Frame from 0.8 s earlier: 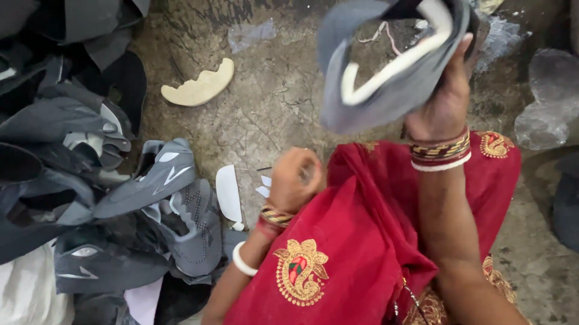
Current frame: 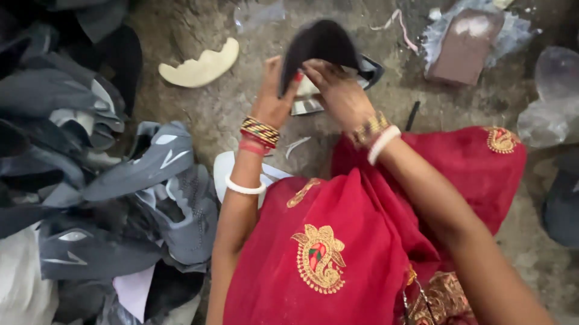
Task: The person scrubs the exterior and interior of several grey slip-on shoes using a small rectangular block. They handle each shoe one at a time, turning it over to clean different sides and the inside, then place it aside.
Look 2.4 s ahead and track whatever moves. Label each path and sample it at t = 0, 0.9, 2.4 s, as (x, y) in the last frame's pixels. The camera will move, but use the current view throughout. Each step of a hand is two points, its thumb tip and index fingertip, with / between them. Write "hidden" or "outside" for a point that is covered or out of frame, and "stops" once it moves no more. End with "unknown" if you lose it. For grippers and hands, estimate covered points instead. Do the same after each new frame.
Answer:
grey slip-on shoe upper: (326, 56) (339, 57) (320, 22)
left hand: (301, 85)/(300, 69) (306, 92)/(301, 69) (291, 28)/(295, 20)
right hand: (319, 107)/(304, 77) (327, 87)/(319, 70) outside

